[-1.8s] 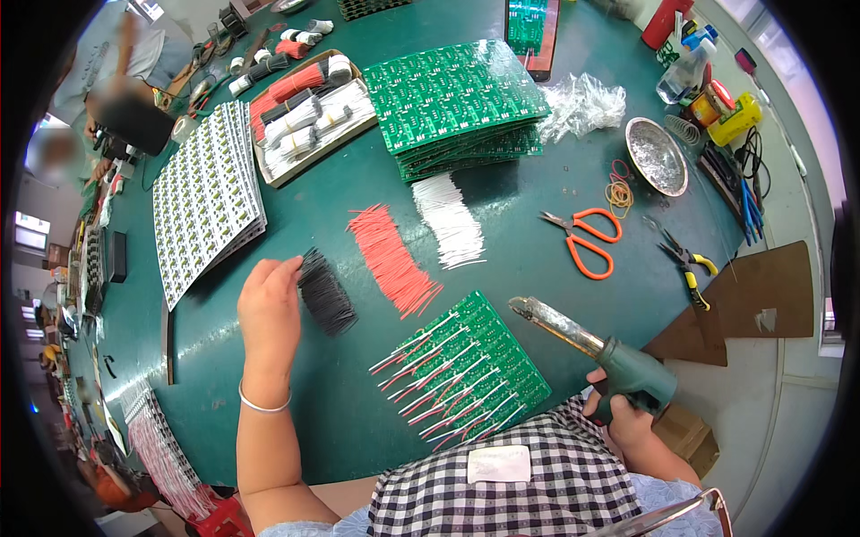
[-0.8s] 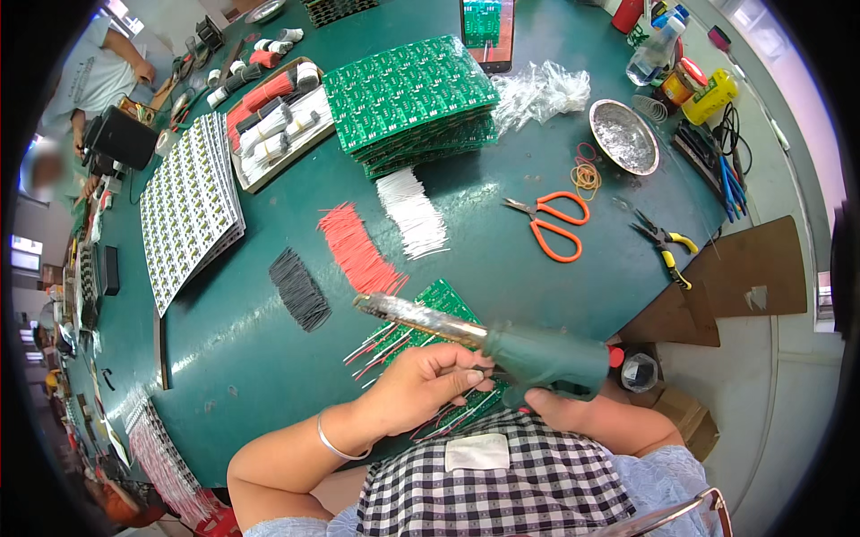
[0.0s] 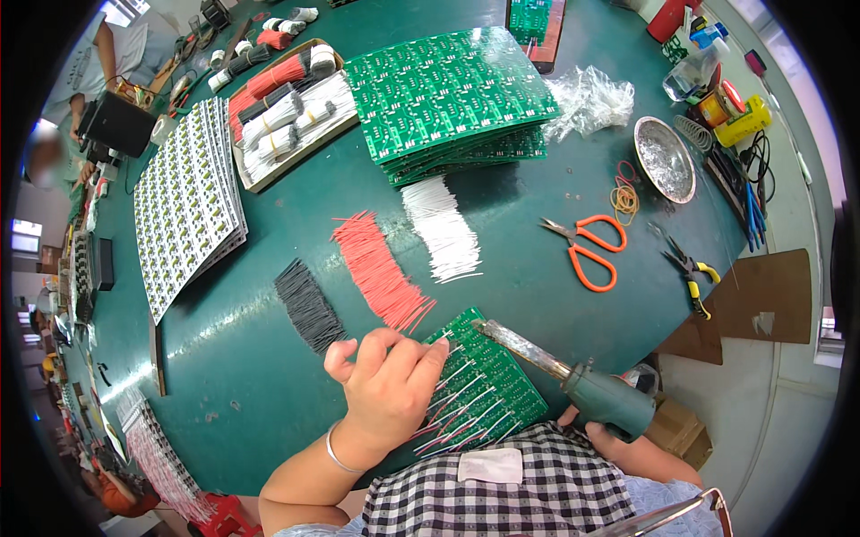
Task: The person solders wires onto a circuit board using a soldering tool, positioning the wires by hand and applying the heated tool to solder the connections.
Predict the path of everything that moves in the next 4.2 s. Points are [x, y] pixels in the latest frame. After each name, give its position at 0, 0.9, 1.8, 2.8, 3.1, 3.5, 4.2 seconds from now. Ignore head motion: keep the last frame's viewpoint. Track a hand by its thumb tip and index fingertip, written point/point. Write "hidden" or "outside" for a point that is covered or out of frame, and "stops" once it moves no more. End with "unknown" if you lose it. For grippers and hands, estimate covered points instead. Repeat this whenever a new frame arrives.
green soldering gun: [583, 385] [567, 388] [583, 382] [570, 383] [561, 381] [702, 318] [675, 355]
left hand: [430, 355]/[439, 346] [432, 354]/[440, 345] [431, 355]/[439, 341] [428, 353]/[437, 342] [428, 352]/[436, 341] [425, 355]/[440, 342] [438, 370]/[451, 364]
right hand: [577, 422]/[571, 395] [559, 428]/[559, 408] [569, 422]/[567, 394] [562, 426]/[567, 390] [554, 425]/[558, 396] [691, 363]/[685, 324] [649, 400]/[645, 364]

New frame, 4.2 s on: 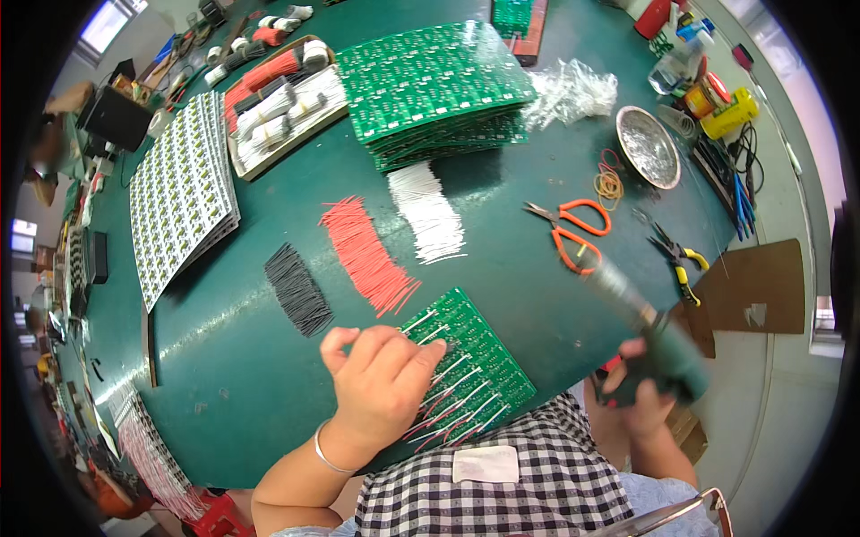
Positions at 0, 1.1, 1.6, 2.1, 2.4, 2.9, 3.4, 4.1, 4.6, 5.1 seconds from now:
green soldering gun: [660, 336] [559, 383] [567, 382] [568, 382] [574, 378] [567, 394] [563, 394] [592, 386] [580, 400] [569, 401]
right hand: [636, 381]/[630, 346] [551, 414]/[547, 393] [556, 416]/[555, 392] [557, 417]/[555, 390] [560, 414]/[558, 388] [562, 425]/[559, 402] [560, 426]/[556, 406] [576, 416]/[569, 397] [572, 431]/[567, 414] [563, 433]/[561, 415]

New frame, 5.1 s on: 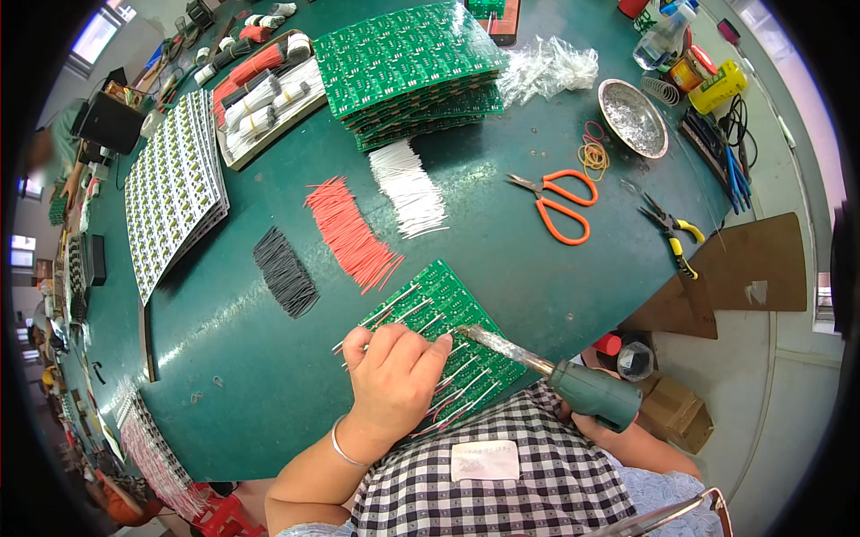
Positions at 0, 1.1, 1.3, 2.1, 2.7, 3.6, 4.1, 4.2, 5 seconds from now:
green soldering gun: [567, 380] [581, 379] [582, 384] [573, 391] [587, 387] [582, 399] [577, 398] [577, 398] [597, 400]
left hand: [432, 351]/[443, 345] [411, 361]/[419, 348] [431, 371]/[442, 358] [444, 365]/[454, 357] [446, 364]/[454, 357] [459, 380]/[464, 366] [459, 378]/[465, 365] [460, 377]/[465, 364] [456, 391]/[470, 383]
right hand: [562, 414]/[558, 394] [571, 410]/[568, 394] [575, 415]/[570, 399] [570, 422]/[565, 405] [575, 418]/[572, 402] [577, 431]/[575, 413] [572, 430]/[568, 412] [573, 429]/[569, 413] [588, 429]/[589, 403]

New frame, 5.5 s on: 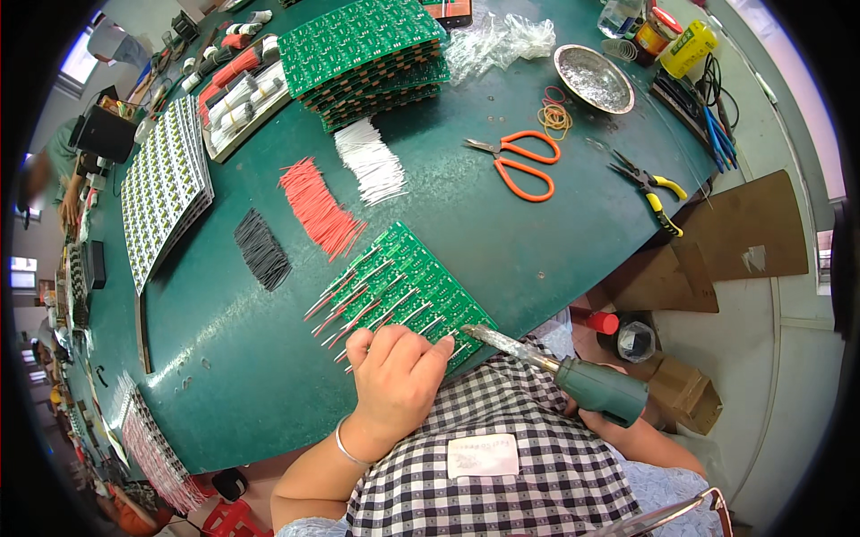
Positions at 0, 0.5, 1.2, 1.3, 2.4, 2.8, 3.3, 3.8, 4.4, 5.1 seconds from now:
green soldering gun: [572, 376] [566, 377] [577, 373] [577, 374] [573, 385] [588, 371] [599, 332] [593, 315] [593, 310] [590, 307]
left hand: [436, 354]/[445, 344] [435, 353]/[447, 347] [435, 353]/[445, 345] [435, 353]/[446, 344] [452, 360]/[456, 359] [454, 358]/[455, 359] [440, 374]/[446, 371] [309, 189]/[307, 182] [309, 187]/[312, 186] [301, 190]/[305, 185]
right hand: [569, 412]/[565, 394] [565, 412]/[561, 393] [572, 409]/[568, 393] [572, 408]/[569, 393] [571, 416]/[570, 395] [576, 408]/[575, 391] [593, 373]/[591, 336] [588, 356]/[587, 316] [586, 353]/[589, 312] [582, 348]/[585, 305]

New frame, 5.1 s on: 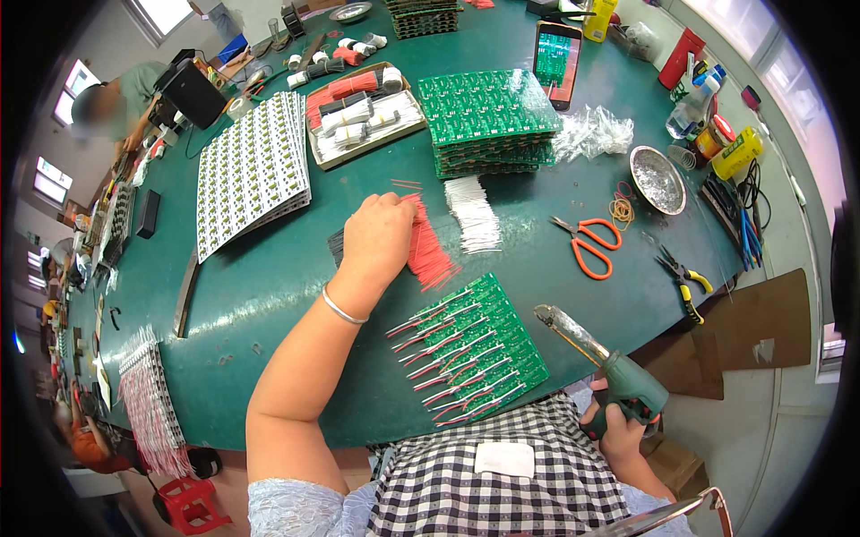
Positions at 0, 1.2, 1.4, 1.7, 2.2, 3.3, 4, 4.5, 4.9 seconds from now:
green soldering gun: [619, 372] [609, 307] [601, 343] [579, 367] [570, 372] [587, 370] [575, 381] [590, 373] [570, 378]
small bunch of red wires: [413, 203] [456, 331] [464, 308] [470, 307] [469, 307] hidden hidden hidden hidden
left hand: [400, 222]/[405, 218] [449, 335]/[461, 325] [447, 316]/[454, 308] [455, 317]/[459, 310] [454, 318]/[460, 310] [453, 315]/[460, 309] [460, 328]/[468, 322] stops
right hand: [607, 405]/[616, 370] [607, 351]/[587, 307] [596, 379]/[585, 347] [572, 399]/[570, 368] [563, 405]/[559, 385] [576, 399]/[570, 385] [570, 411]/[567, 394] [578, 402]/[572, 389] [567, 409]/[565, 388]

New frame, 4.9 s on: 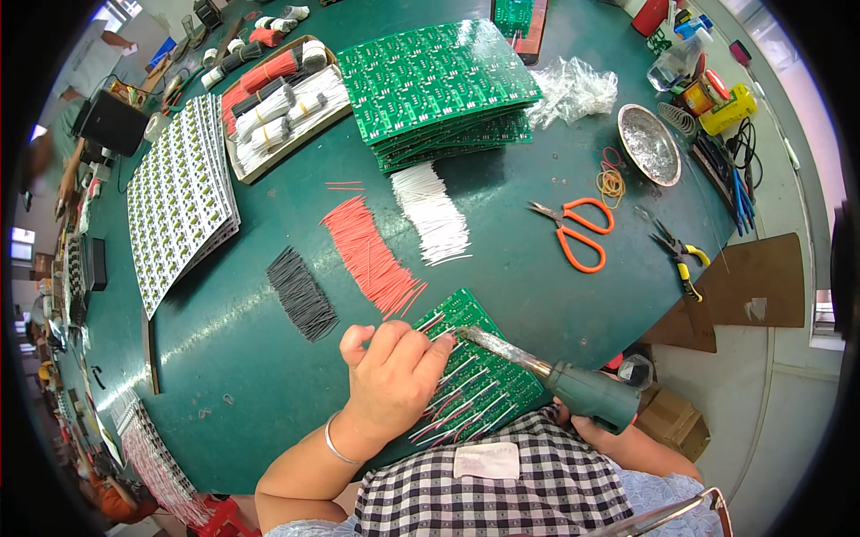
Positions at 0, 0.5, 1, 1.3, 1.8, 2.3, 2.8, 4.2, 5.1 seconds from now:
green soldering gun: [564, 381] [594, 368] [602, 373] [584, 391] [573, 392] [588, 383] [593, 389] [576, 401] [584, 400]
left hand: [437, 351]/[444, 342] [437, 347]/[442, 343] [402, 359]/[409, 349] [443, 367]/[453, 362] [446, 364]/[454, 356] [447, 362]/[453, 357] [436, 365]/[446, 352] [458, 373]/[464, 373] [459, 382]/[465, 373]
right hand: [564, 415]/[560, 394] [586, 405]/[577, 373] [591, 410]/[582, 379] [577, 418]/[571, 397] [570, 425]/[563, 406] [574, 419]/[570, 397] [589, 422]/[574, 391] [571, 431]/[569, 417] [580, 430]/[576, 417]

